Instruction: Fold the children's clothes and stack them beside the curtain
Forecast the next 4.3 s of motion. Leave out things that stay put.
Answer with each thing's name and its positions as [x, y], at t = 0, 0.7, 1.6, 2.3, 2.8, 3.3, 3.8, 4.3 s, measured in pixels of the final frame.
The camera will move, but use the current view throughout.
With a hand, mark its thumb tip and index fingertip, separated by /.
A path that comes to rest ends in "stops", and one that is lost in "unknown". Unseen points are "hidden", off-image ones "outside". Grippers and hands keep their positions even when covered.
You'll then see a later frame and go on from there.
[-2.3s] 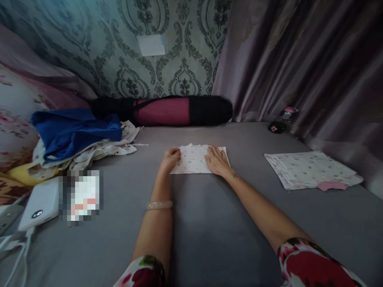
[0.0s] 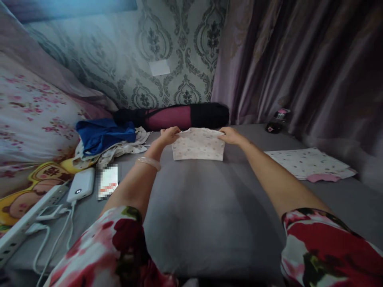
small white patterned child's top: [199, 144] [200, 155] [200, 160] stops
left hand: [177, 137]/[181, 133] [175, 157]/[181, 156] [191, 159]/[194, 155] [198, 156]/[196, 151] [188, 154]/[184, 151] [188, 153]/[185, 148] [189, 155]/[187, 151] [195, 157]/[192, 152]
right hand: [220, 137]/[217, 134] [226, 157]/[221, 156] [211, 157]/[206, 155] [203, 156]/[203, 151] [212, 154]/[216, 149] [211, 153]/[213, 148] [209, 155]/[212, 150] [206, 156]/[208, 151]

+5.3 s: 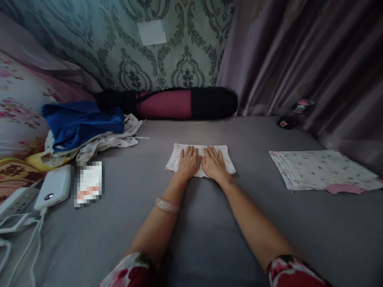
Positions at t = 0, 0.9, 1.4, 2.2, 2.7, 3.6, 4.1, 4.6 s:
left hand: [200, 157]/[198, 149] [173, 149]/[175, 147] [163, 143]/[163, 144] [163, 143]/[163, 145] [165, 142]/[164, 144] [179, 145]/[179, 146] [179, 145]/[181, 146] [185, 149]/[186, 148]
right hand: [203, 157]/[204, 149] [191, 156]/[195, 148] [181, 155]/[184, 147] [172, 153]/[175, 145] [170, 154]/[173, 146] [189, 154]/[190, 146] [195, 155]/[197, 147] [208, 156]/[211, 148]

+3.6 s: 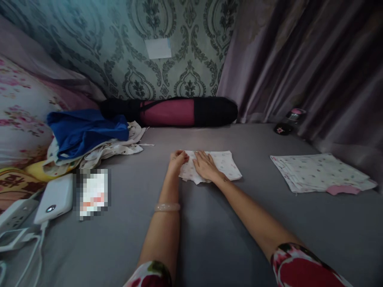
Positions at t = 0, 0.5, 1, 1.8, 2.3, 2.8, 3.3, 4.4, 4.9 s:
small white patterned child's top: [209, 166] [209, 166] [209, 166] [211, 168] [208, 167] [207, 169] [228, 168] [344, 171] [333, 170]
left hand: [184, 151]/[185, 152] [184, 152]/[186, 152] [191, 155]/[191, 154] [187, 156]/[188, 153] [178, 161]/[176, 162] unknown
right hand: [195, 160]/[195, 152] [201, 161]/[202, 153] [214, 161]/[215, 154] [237, 160]/[235, 164] [230, 161]/[231, 164] [230, 164]/[229, 166] [245, 162]/[243, 164] [372, 160]/[370, 153] [363, 157]/[365, 155]

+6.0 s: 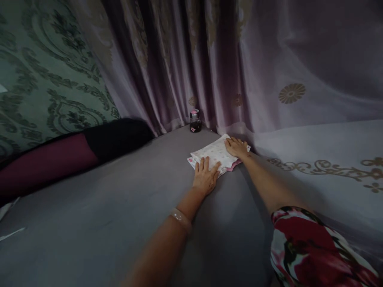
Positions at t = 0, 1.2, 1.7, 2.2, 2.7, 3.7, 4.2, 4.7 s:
left hand: [219, 173]/[219, 162] [74, 242]/[76, 227] [35, 267]/[36, 252] stops
right hand: [226, 141]/[226, 140] [208, 149]/[207, 145] unknown

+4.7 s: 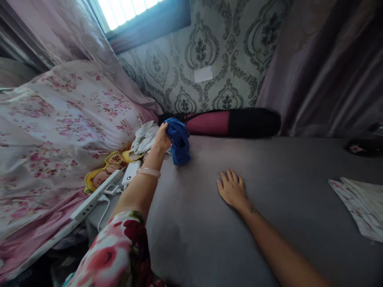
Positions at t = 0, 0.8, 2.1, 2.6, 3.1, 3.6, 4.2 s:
blue Pepsi T-shirt: [170, 137] [216, 154] [248, 188] [250, 186] [256, 188] [253, 188] [239, 150]
right hand: [219, 181]/[221, 173] [272, 145]/[267, 143] [270, 164]/[264, 169] [283, 154]/[274, 154] [290, 153]/[286, 158] [300, 183]/[294, 180] [372, 98]/[340, 92]

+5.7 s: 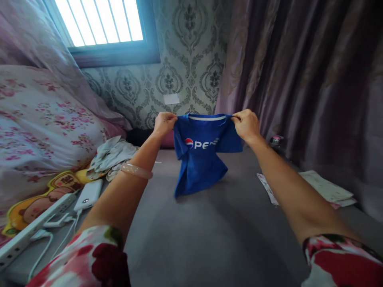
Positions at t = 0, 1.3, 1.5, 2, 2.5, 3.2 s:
blue Pepsi T-shirt: [203, 153] [199, 163] [196, 188] [201, 223] [202, 217] [202, 205]
left hand: [177, 120]/[179, 121] [125, 106]/[134, 95] [142, 109]/[146, 106] [178, 163]/[179, 163] [180, 164]/[181, 164] [183, 160]/[182, 161]
right hand: [232, 115]/[231, 117] [269, 100]/[258, 101] [247, 113]/[243, 114] [219, 162]/[219, 164] [215, 164]/[215, 166] [211, 160]/[211, 162]

